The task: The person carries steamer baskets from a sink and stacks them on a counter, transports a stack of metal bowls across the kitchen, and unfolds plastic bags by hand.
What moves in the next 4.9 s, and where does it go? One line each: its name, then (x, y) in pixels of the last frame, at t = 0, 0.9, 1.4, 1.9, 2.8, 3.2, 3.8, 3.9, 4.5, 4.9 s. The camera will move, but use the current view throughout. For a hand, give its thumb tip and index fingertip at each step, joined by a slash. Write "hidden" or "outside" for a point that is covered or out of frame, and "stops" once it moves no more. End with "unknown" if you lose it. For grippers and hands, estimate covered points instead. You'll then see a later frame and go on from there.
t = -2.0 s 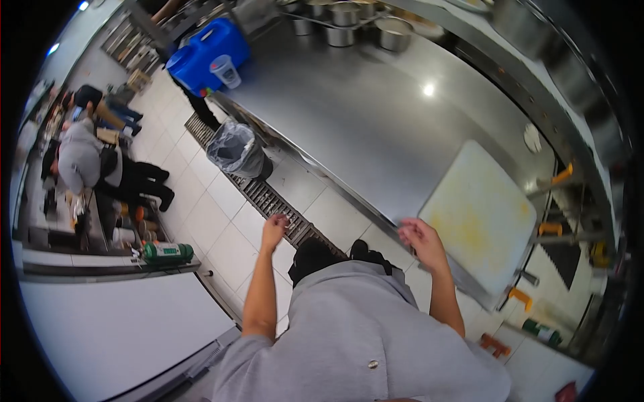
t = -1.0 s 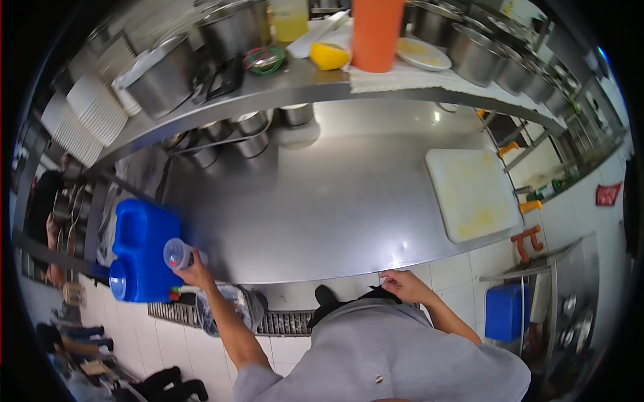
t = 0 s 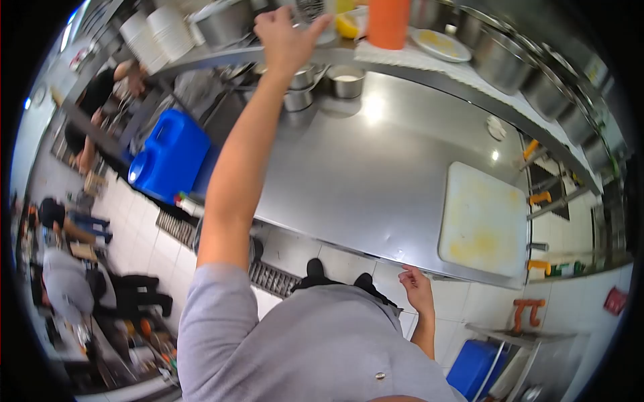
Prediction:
clear plastic cup with logo and red-plugged lid: (314, 18) (316, 3) stops
left hand: (322, 24)/(284, 10) (281, 342)/(288, 345) (275, 356)/(284, 357) (279, 361)/(285, 364) (269, 353)/(265, 356) (271, 347)/(270, 351) (284, 350)/(284, 353) (310, 365)/(304, 364) (324, 367)/(316, 365) (326, 367)/(318, 366)
right hand: (402, 277)/(403, 268) (331, 314)/(331, 302) (312, 365)/(311, 352) (327, 367)/(329, 356) (325, 359)/(326, 348) (319, 357)/(320, 346) (329, 364)/(331, 355) (338, 363)/(343, 352) (344, 367)/(351, 355) (344, 367)/(349, 355)

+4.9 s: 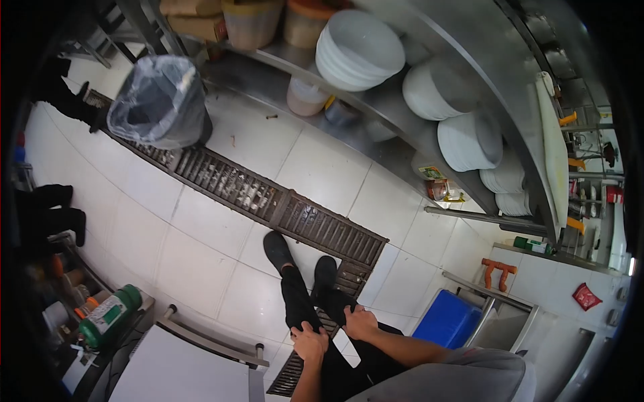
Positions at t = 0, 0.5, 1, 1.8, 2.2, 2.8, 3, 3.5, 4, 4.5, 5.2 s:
left hand: (322, 331)/(309, 329) (243, 344)/(224, 342) (276, 338)/(243, 331) (230, 297)/(218, 296) (146, 236)/(139, 236) (152, 104)/(148, 106) outside unknown
right hand: (345, 326)/(351, 306) (420, 296)/(418, 290) (441, 316)/(439, 310) (431, 229)/(428, 215) unknown

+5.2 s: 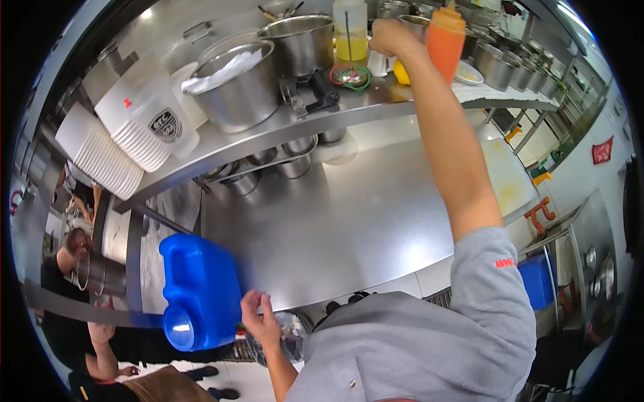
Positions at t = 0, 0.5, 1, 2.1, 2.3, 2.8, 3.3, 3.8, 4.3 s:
translucent white plastic bag: (379, 60) (387, 47) (324, 262) (336, 299) (329, 323) (334, 375) (373, 382) (430, 366) (446, 352)
left hand: (264, 296)/(256, 291) (293, 298)/(283, 289) (317, 264)/(336, 266) (325, 306)/(332, 303) (324, 332)/(320, 330) (331, 391)/(321, 383) (360, 394)/(351, 390) (396, 395)/(390, 394) (413, 390)/(402, 383)
right hand: (376, 40)/(380, 36) (372, 21)/(382, 16) (368, 241)/(362, 238) (341, 283)/(340, 286) (329, 311)/(330, 314) (334, 382)/(326, 377) outside/(388, 400) (466, 363)/(456, 362) (485, 333)/(477, 333)

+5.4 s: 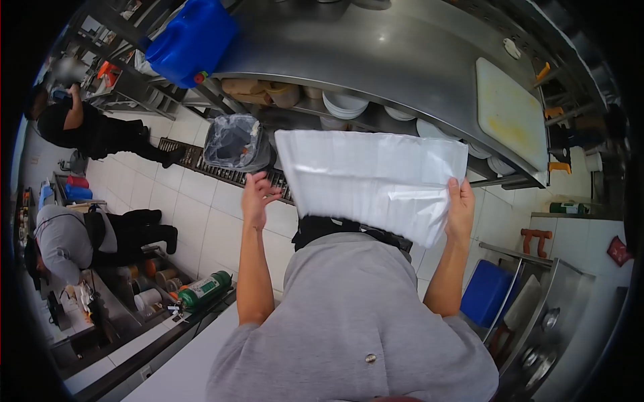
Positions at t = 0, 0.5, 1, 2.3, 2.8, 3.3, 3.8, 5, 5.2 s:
translucent white plastic bag: (372, 183) (391, 208) (406, 205) (416, 206) (402, 201) (362, 188) (366, 198) (333, 207) (333, 200)
left hand: (262, 177)/(268, 173) (393, 205)/(389, 190) (403, 228)/(398, 213) (394, 199)/(393, 201) (386, 190)/(381, 191) (234, 124)/(229, 120) (177, 178)/(178, 181) (188, 183)/(186, 184) (189, 186)/(190, 185)
right hand: (448, 179)/(441, 173) (398, 205)/(395, 209) (405, 205)/(409, 205) (410, 203)/(411, 208) (410, 198)/(405, 207) (473, 210)/(473, 210) (487, 209)/(485, 216) (516, 220)/(510, 225) (517, 219)/(511, 222)

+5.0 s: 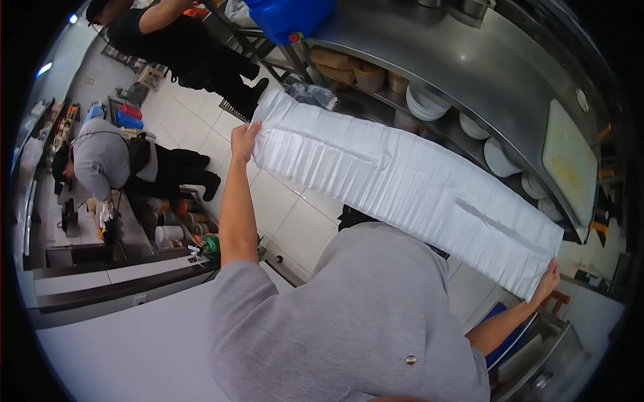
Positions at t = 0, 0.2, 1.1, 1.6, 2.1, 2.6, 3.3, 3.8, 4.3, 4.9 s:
translucent white plastic bag: (402, 186) (403, 180) (476, 183) (491, 238) (478, 214) (502, 140) (416, 135) (292, 228) (210, 194) (181, 172)
left hand: (259, 123)/(255, 125) (259, 126)/(260, 127) (498, 203)/(492, 196) (503, 222)/(499, 226) (468, 179)/(464, 173) (466, 21)/(465, 22) (308, 105)/(319, 81) (243, 230)/(250, 224) (186, 213)/(189, 210) (184, 161)/(184, 163)
right hand: (556, 260)/(548, 263) (555, 260)/(550, 262) (506, 203)/(503, 207) (499, 231)/(499, 243) (516, 227)/(518, 231) (575, 198)/(577, 194) (528, 199)/(529, 193) (370, 254)/(369, 248) (232, 187)/(234, 183) (200, 151)/(203, 149)

